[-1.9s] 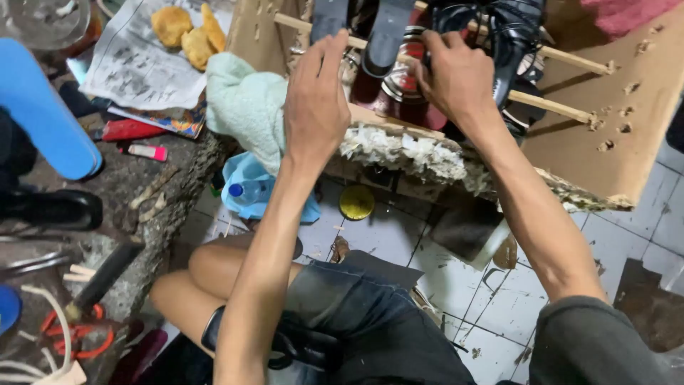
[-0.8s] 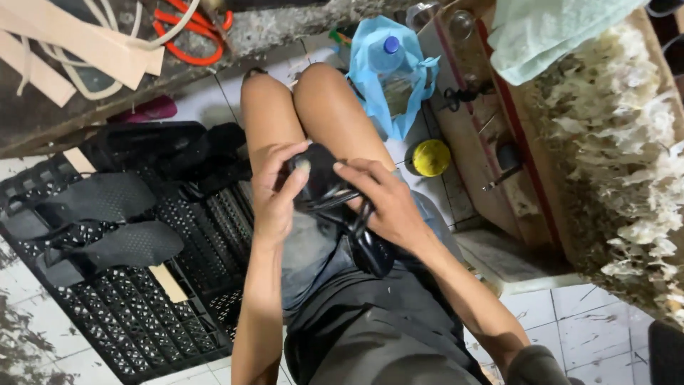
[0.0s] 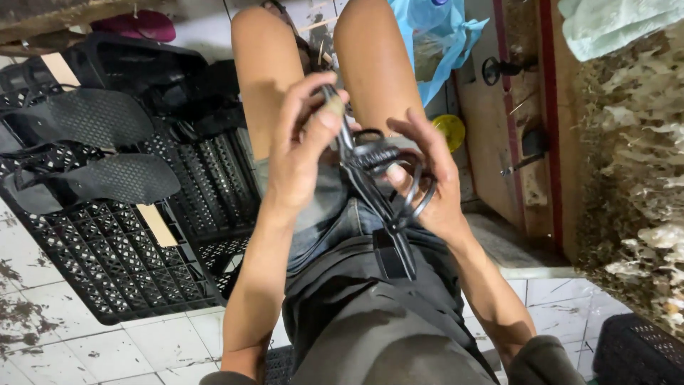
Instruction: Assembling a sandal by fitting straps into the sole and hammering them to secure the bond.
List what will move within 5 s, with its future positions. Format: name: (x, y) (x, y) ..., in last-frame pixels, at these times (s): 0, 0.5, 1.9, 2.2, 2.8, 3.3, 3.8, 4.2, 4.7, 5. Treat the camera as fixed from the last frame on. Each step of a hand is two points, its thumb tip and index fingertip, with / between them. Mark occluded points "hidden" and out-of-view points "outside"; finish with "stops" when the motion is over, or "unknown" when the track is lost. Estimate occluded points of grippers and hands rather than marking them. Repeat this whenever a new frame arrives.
black strappy heeled sandal: (372, 184) (333, 149) (284, 122) (276, 131) (291, 126) (374, 165) (377, 224) (361, 193) (391, 171) (386, 164)
left hand: (335, 110)/(330, 76) (286, 98)/(263, 68) (311, 188)/(303, 107) (310, 208)/(304, 114) (320, 217)/(321, 111) (345, 270)/(355, 187) (361, 247)/(371, 216) (334, 188)/(331, 162) (376, 172)/(369, 135) (366, 158)/(368, 140)
right hand: (393, 167)/(412, 113) (392, 196)/(369, 168) (334, 239)/(368, 178) (335, 255)/(374, 204) (330, 260)/(361, 205) (425, 160)/(421, 128) (382, 240)/(379, 208) (413, 230)/(386, 150) (409, 163)/(411, 152) (399, 150)/(409, 144)

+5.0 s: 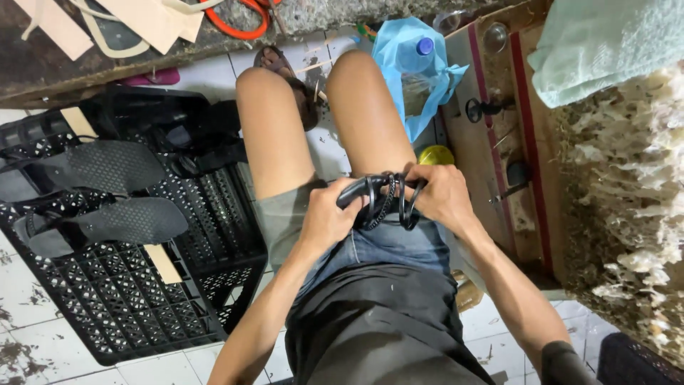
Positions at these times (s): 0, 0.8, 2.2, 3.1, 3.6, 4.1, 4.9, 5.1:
black strappy heeled sandal: (383, 199) (362, 207) (364, 220) (368, 221) (368, 228) (373, 244) (323, 220) (312, 193)
left hand: (365, 198)/(367, 182) (347, 223)/(342, 212) (361, 234)/(353, 232) (359, 228)/(354, 244) (358, 221)/(324, 202) (358, 217)/(335, 238) (234, 187)/(255, 152) (280, 182)/(258, 157)
right hand: (394, 189)/(404, 183) (397, 231)/(400, 205) (364, 245)/(387, 236) (368, 219)/(373, 218) (386, 223)/(388, 232) (372, 218)/(391, 208) (352, 234)/(337, 237) (366, 213)/(370, 220)

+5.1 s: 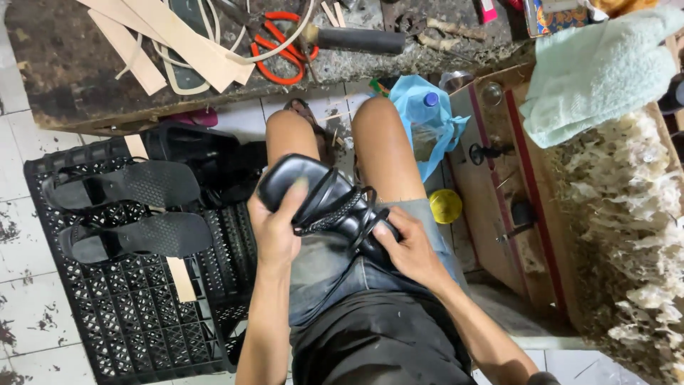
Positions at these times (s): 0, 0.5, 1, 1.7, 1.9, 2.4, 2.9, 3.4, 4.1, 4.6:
black strappy heeled sandal: (329, 205) (336, 191) (344, 170) (377, 171) (377, 171) (365, 185) (365, 244) (361, 242) (354, 108) outside
black strappy heeled sandal: hidden hidden outside (306, 146) (331, 191) (296, 199) (259, 168) (332, 180) outside hidden
left hand: (305, 187)/(289, 166) (299, 162)/(292, 162) (295, 150)/(284, 137) (262, 162)/(318, 124) (300, 202)/(344, 179) (250, 221)/(331, 196) (229, 217)/(300, 169) (361, 234)/(328, 190) (362, 86)/(333, 43) outside
right hand: (376, 226)/(379, 234) (367, 212)/(378, 206) outside (352, 234)/(368, 183) (354, 218)/(374, 177) (382, 209)/(379, 173) (351, 264)/(383, 213) (352, 245)/(387, 198) (420, 172)/(400, 145) (382, 44)/(386, 31)

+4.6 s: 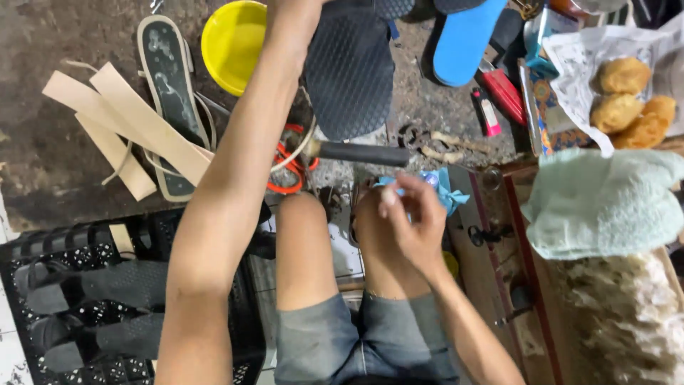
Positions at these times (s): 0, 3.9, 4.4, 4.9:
black strappy heeled sandal: (351, 59) outside hidden hidden
left hand: (353, 19)/outside outside outside outside

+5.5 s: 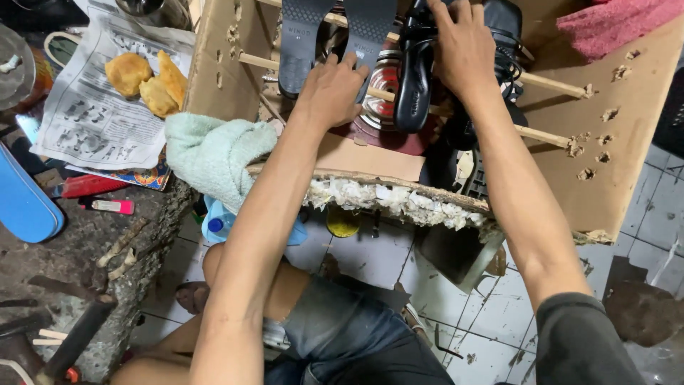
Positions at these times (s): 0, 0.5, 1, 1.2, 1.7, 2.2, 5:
black strappy sandal: (420, 62) (424, 95) (410, 88) (405, 90) (405, 91) (404, 88) hidden
right hand: (448, 43)/outside (423, 60)/(418, 44) (414, 61)/(410, 57) stops

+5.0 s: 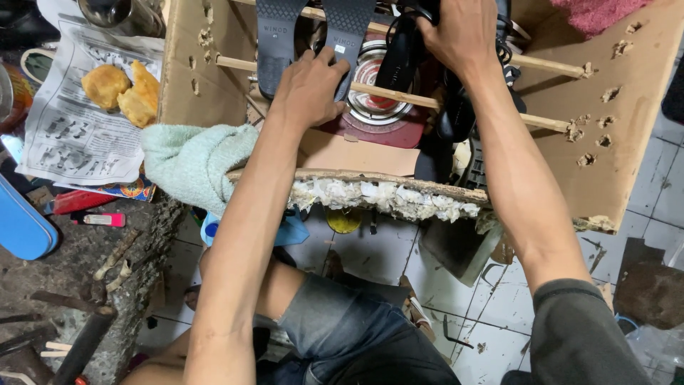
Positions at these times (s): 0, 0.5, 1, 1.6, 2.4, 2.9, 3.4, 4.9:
black strappy sandal: hidden hidden (395, 66) (396, 102) (383, 82) stops

